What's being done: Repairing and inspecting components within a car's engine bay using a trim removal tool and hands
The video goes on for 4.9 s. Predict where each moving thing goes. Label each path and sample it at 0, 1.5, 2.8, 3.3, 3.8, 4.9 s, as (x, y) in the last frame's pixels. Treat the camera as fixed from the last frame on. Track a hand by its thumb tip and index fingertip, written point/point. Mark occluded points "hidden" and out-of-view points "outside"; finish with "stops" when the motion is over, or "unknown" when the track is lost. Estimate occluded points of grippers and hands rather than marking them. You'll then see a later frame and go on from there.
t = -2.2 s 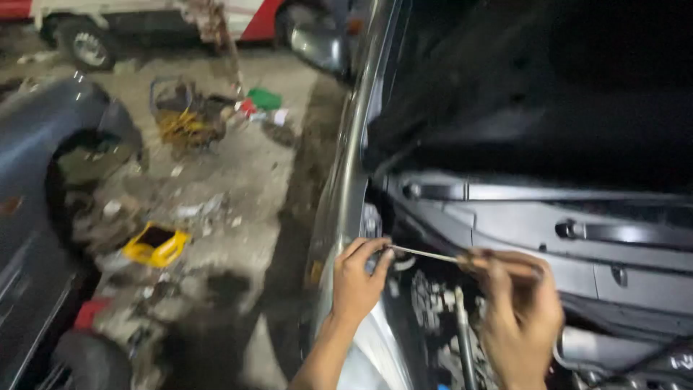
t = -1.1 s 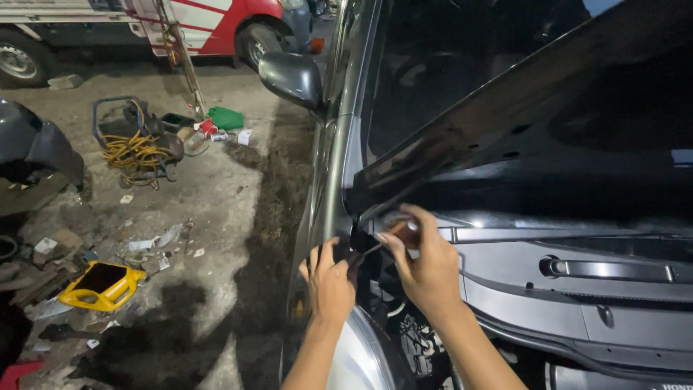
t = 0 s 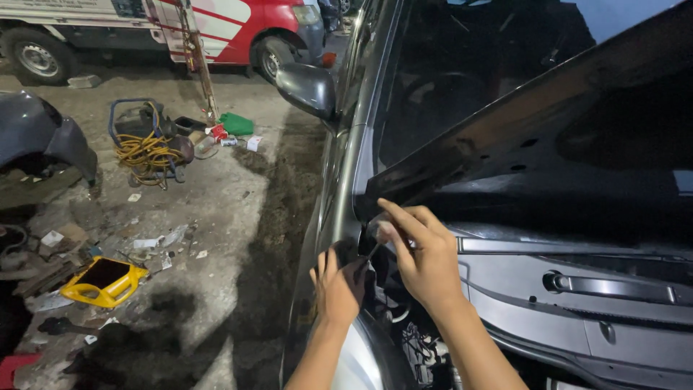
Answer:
screwdriver with reddish-brown handle: (377, 243) (374, 246) (376, 248) (374, 246) (369, 250) (364, 256)
right hand: (386, 226)/(382, 201) (383, 224)/(380, 197) (389, 229)/(372, 200) (385, 234)/(380, 192) (374, 238)/(374, 210) (372, 241)/(366, 216)

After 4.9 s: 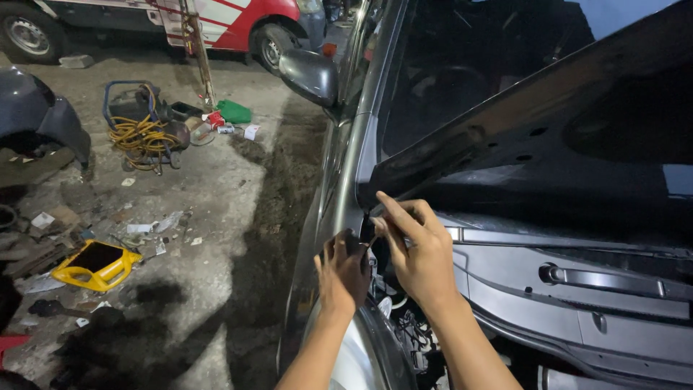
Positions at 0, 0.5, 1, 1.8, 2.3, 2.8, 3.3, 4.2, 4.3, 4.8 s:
screwdriver with reddish-brown handle: (376, 234) (375, 232) (360, 238) (375, 237) (377, 237) (396, 238) (392, 253) (390, 239) (385, 243) (376, 246)
left hand: (367, 254)/(366, 251) (367, 258)/(365, 252) (366, 258)/(364, 254) (364, 262)/(366, 248) (360, 255)/(366, 250) (358, 266)/(363, 242) (353, 268)/(363, 247) (366, 272)/(374, 261) (366, 266)/(370, 260) (364, 270)/(371, 266)
right hand: (384, 219)/(379, 193) (386, 216)/(378, 188) (356, 225)/(351, 206) (371, 203)/(396, 212) (375, 215)/(397, 217) (399, 220)/(415, 223) (394, 235)/(406, 236) (388, 223)/(403, 204) (384, 221)/(395, 204) (386, 231)/(381, 198)

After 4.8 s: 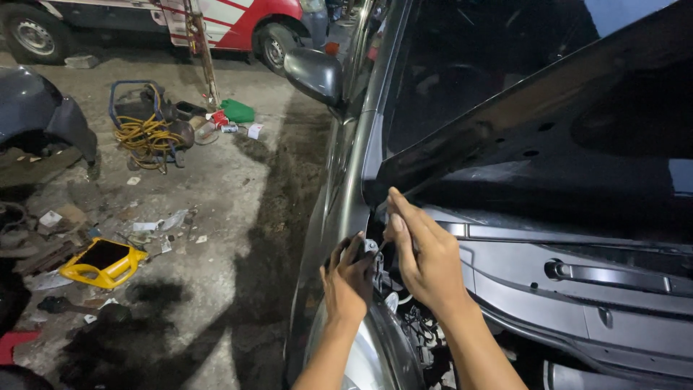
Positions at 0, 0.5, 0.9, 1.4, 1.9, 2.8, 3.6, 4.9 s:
screwdriver with reddish-brown handle: (387, 238) (389, 242) (386, 247) (390, 246) (395, 244) (395, 244) (395, 249) (396, 253)
right hand: (397, 224)/(392, 192) (396, 226)/(391, 201) (385, 232)/(387, 208) (400, 234)/(396, 208) (406, 235)/(406, 209) (413, 239)/(407, 207) (396, 241)/(396, 223) (394, 241)/(400, 228)

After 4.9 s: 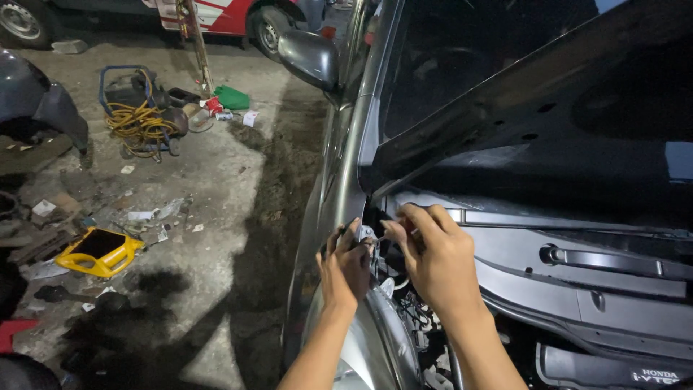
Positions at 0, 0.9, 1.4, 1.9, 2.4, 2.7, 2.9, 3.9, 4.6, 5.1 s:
right hand: (388, 223)/(394, 210) (399, 222)/(412, 216) (400, 222)/(418, 218) (401, 215)/(419, 217) (398, 221)/(416, 217) (396, 206)/(419, 215) (394, 218)/(423, 219) (396, 212)/(419, 217) (395, 212)/(429, 227) (399, 213)/(424, 219)

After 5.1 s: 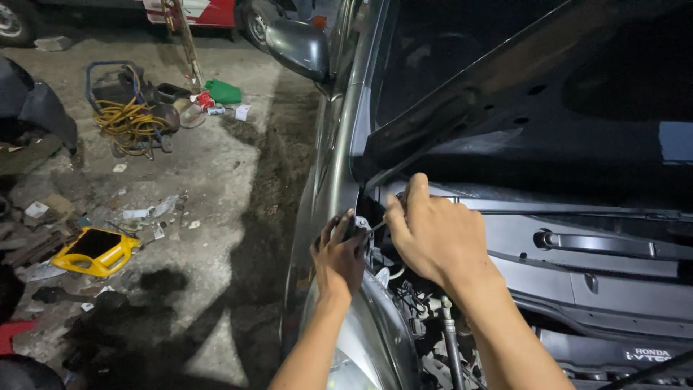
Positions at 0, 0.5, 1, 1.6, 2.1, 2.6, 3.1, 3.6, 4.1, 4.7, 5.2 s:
screwdriver with reddish-brown handle: (384, 222) (385, 221) (380, 223) (375, 223) (375, 227) (368, 227) (375, 225) (386, 226) (402, 226) (485, 325) outside
left hand: (366, 244)/(367, 236) (366, 239)/(369, 238) (365, 241)/(367, 239) (366, 242)/(367, 235) (366, 242)/(368, 236) (363, 243)/(366, 236) (363, 242)/(366, 237) (365, 242)/(366, 237) (364, 243)/(367, 239) (412, 280)/(414, 269) outside
right hand: (388, 200)/(414, 206) (391, 208)/(407, 206) (384, 213)/(405, 210) (365, 206)/(396, 205) (364, 205)/(389, 193) (367, 220)/(377, 214) (377, 214)/(386, 203) (397, 210)/(403, 204) (400, 217)/(425, 225) (511, 345)/(515, 339) unknown

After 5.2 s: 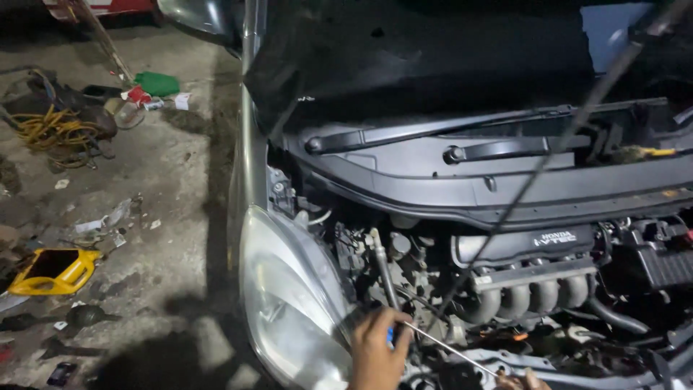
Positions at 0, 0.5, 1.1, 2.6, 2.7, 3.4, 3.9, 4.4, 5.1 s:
screwdriver with reddish-brown handle: (465, 299) (553, 339) (443, 283) (410, 279) (416, 279) (415, 284) stops
left hand: (409, 329)/(408, 323) (423, 341)/(416, 317) (394, 288)/(392, 284) (393, 290)/(402, 285) (400, 280)/(409, 282) (385, 299)/(394, 280) (383, 300)/(397, 287) (386, 300)/(400, 294) (385, 307)/(397, 303)

